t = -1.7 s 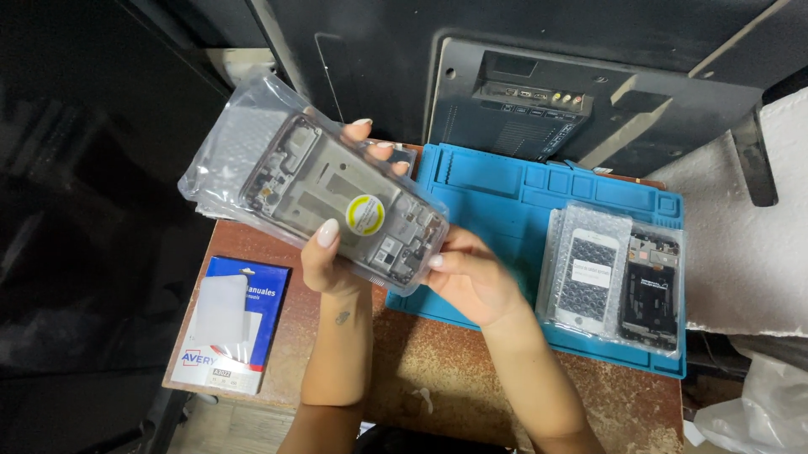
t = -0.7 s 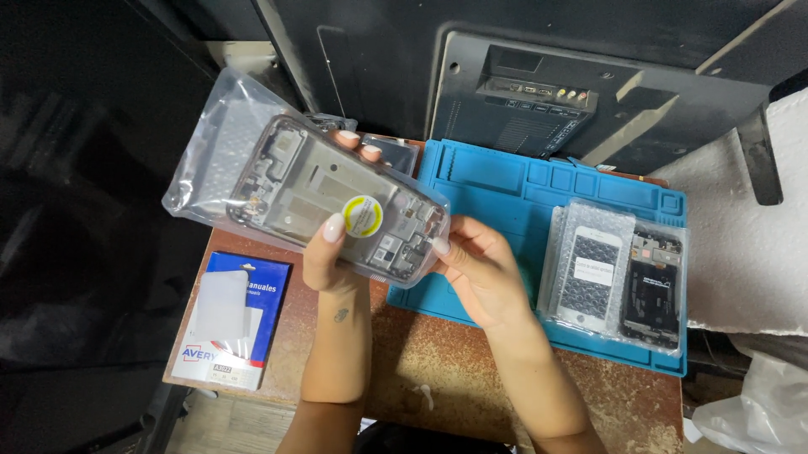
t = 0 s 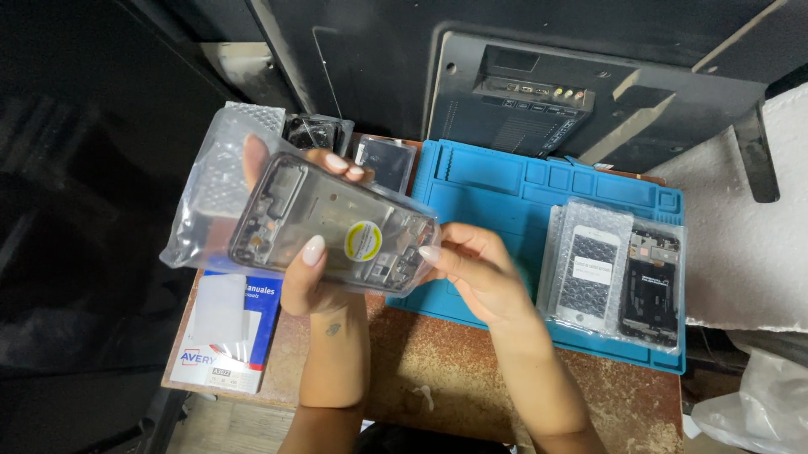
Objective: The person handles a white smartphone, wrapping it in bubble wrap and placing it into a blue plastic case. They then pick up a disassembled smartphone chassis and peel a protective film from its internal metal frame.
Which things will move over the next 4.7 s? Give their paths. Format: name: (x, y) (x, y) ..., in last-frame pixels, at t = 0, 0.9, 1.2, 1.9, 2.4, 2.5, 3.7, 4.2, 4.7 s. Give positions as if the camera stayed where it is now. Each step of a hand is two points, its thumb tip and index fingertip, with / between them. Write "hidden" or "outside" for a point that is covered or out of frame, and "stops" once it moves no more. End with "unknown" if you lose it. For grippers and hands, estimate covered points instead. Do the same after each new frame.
smartphone chassis with dark rim and silver inner frame: (335, 224) (434, 230) (502, 226) (545, 227) (555, 228) (563, 229) (566, 196) (564, 185) (549, 184)
clear plastic sleeve with yellow round sticker: (297, 208) (283, 209) (234, 211) (443, 282) (451, 286) stops
left hand: (320, 247)/(253, 142) (179, 210)/(183, 153) (126, 224)/(129, 182) (451, 236)/(462, 212) (460, 195)/(474, 186) (455, 175)/(477, 166) (523, 221)/(442, 130) (509, 213)/(503, 200) (506, 205)/(492, 200)
right hand: (429, 254)/(416, 248) (516, 240)/(511, 235) (598, 208)/(582, 202) (664, 214)/(648, 201) (680, 222)/(660, 208) (693, 230)/(674, 211) (697, 246)/(678, 212) (694, 228)/(665, 212) (660, 221)/(642, 233)

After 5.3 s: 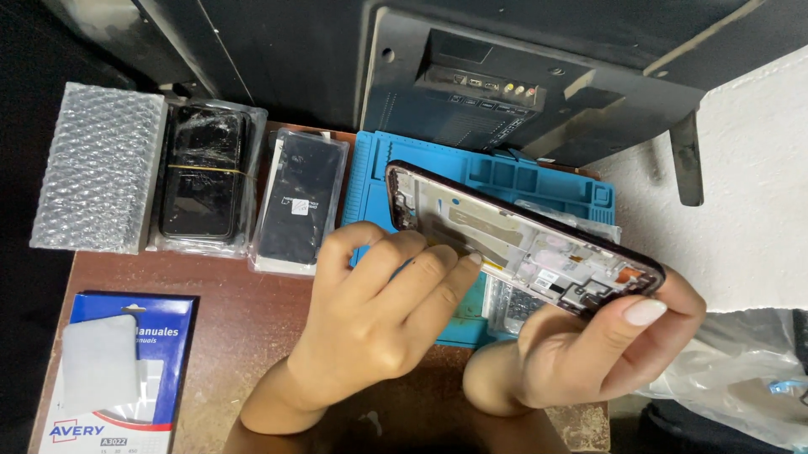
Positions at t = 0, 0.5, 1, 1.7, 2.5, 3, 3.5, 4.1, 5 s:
smartphone chassis with dark rim and silver inner frame: (510, 243) (521, 240) (511, 242) (517, 237) (561, 254) (578, 302) (576, 321) (567, 314) (517, 272)
left hand: (462, 267)/(466, 266) (445, 254)/(450, 248) (461, 256)/(456, 264) (449, 253)/(459, 261) (437, 293)/(442, 273) (439, 299)/(460, 281) (463, 320)/(478, 292) (488, 306)/(483, 287) (483, 305)/(486, 292)
right hand: (649, 308)/(624, 290) (660, 288)/(631, 271) (646, 284)/(626, 262) (649, 280)/(629, 268) (645, 285)/(688, 288) (627, 375)/(703, 370) (629, 349)/(695, 387) (661, 367)/(731, 393) (663, 315)/(623, 305)

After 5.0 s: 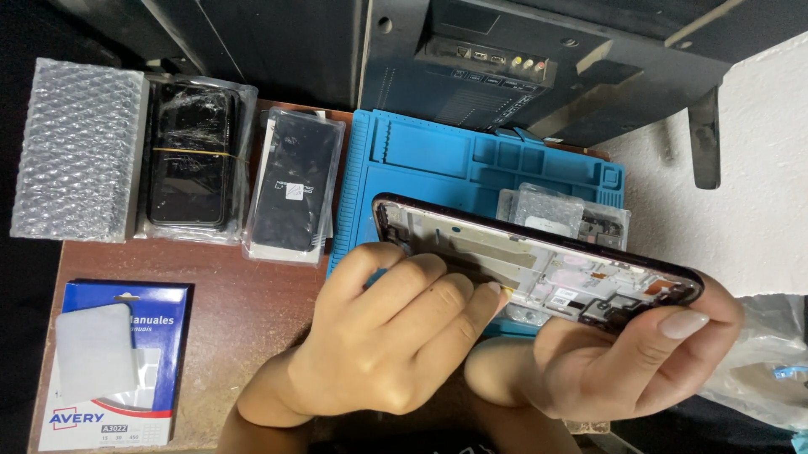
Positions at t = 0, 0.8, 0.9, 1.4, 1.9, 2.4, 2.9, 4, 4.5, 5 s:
smartphone chassis with dark rim and silver inner frame: (528, 266) (524, 269) (523, 269) (526, 274) (526, 276) (557, 252) (568, 253) (572, 256) (572, 255) (565, 255)
left hand: (490, 304)/(493, 288) (481, 274)/(483, 285) (485, 273)/(486, 284) (484, 294)/(481, 300) (493, 303)/(491, 295) (469, 308)/(454, 308) (471, 319)/(462, 318) (509, 312)/(502, 315) (506, 311)/(534, 299) (492, 319)/(533, 298)
right hand: (693, 317)/(643, 302) (675, 326)/(637, 320) (675, 329)/(637, 319) (683, 330)/(639, 323) (678, 327)/(637, 325) (724, 293)/(666, 275) (730, 293)/(676, 283) (740, 305)/(678, 295) (739, 305)/(682, 292) (730, 298)/(674, 293)

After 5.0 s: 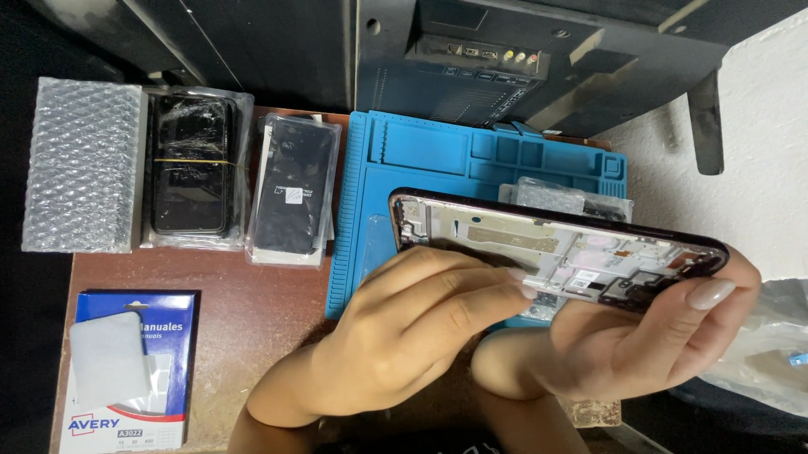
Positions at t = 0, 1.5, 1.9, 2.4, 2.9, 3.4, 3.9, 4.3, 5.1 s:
smartphone chassis with dark rim and silver inner frame: (550, 250) (605, 267) (612, 282) (609, 297) (608, 305) (594, 310) (559, 310) (629, 307) (617, 334)
left hand: (477, 316)/(520, 294) (450, 290)/(469, 284) (453, 313)/(481, 287) (487, 305)/(484, 298) (494, 304)/(501, 302) (512, 304)/(515, 308) (525, 318)/(521, 324) (462, 338)/(486, 301) (503, 312)/(508, 312)
right hand: (718, 287)/(664, 284) (675, 334)/(756, 328) (694, 358)/(767, 337) (686, 354)/(772, 358) (669, 372)/(757, 365) (693, 346)/(763, 376) (711, 350)/(771, 373) (677, 331)/(772, 358) (714, 371)/(789, 411)

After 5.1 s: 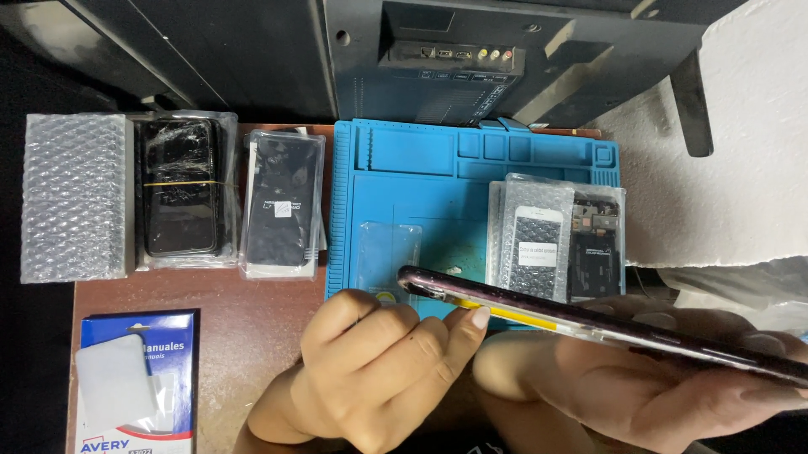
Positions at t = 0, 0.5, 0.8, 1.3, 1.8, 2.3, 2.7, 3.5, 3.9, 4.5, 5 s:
smartphone chassis with dark rim and silver inner frame: (587, 325) (569, 335) (555, 338) (573, 321) (517, 308) (418, 238) (357, 223) (382, 231) (376, 225) (378, 228) (418, 219)
left hand: (470, 311)/(476, 311) (480, 322)/(486, 322) (485, 335)/(490, 327) (463, 429)/(475, 379) (385, 373)/(503, 248) (392, 267)/(418, 149) (304, 288)/(354, 145) (324, 313)/(351, 172) (311, 302)/(345, 169) (324, 310)/(344, 179) (378, 321)/(373, 195)
right hand: (693, 357)/(760, 394) (678, 305)/(727, 416) (650, 327)/(698, 374) (612, 326)/(723, 363) (645, 273)/(616, 240) (516, 204)/(546, 170) (409, 264)/(404, 242) (418, 258)/(407, 255) (413, 272)/(408, 248) (407, 264)/(407, 259) (427, 248)/(418, 261)

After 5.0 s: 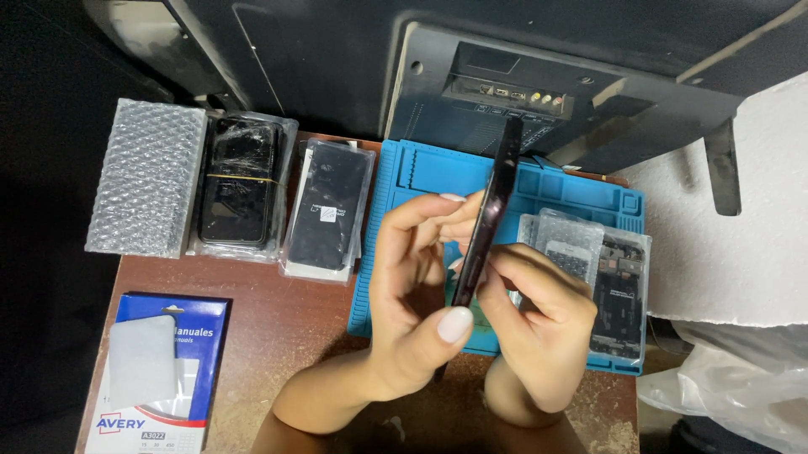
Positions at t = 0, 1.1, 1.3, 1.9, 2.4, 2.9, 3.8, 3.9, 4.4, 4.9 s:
smartphone chassis with dark rim and silver inner frame: (485, 233) (495, 246) (465, 240) (459, 222) (477, 218) (500, 226) (538, 260) (543, 262) (507, 249) (466, 231)
left hand: (462, 316)/(452, 206) (479, 322)/(479, 211) (451, 309)/(452, 204) (439, 300)/(425, 197) (455, 307)/(431, 201) (482, 315)/(453, 209) (536, 342)/(507, 239) (540, 343)/(513, 240) (504, 321)/(494, 230) (455, 303)/(451, 207)
right hand: (480, 263)/(470, 274) (497, 281)/(489, 261) (470, 286)/(470, 268) (460, 275)/(452, 264) (465, 259)/(452, 256) (474, 246)/(459, 244) (519, 262)/(509, 257) (524, 265)/(512, 255) (528, 256)/(504, 276) (474, 286)/(476, 281)

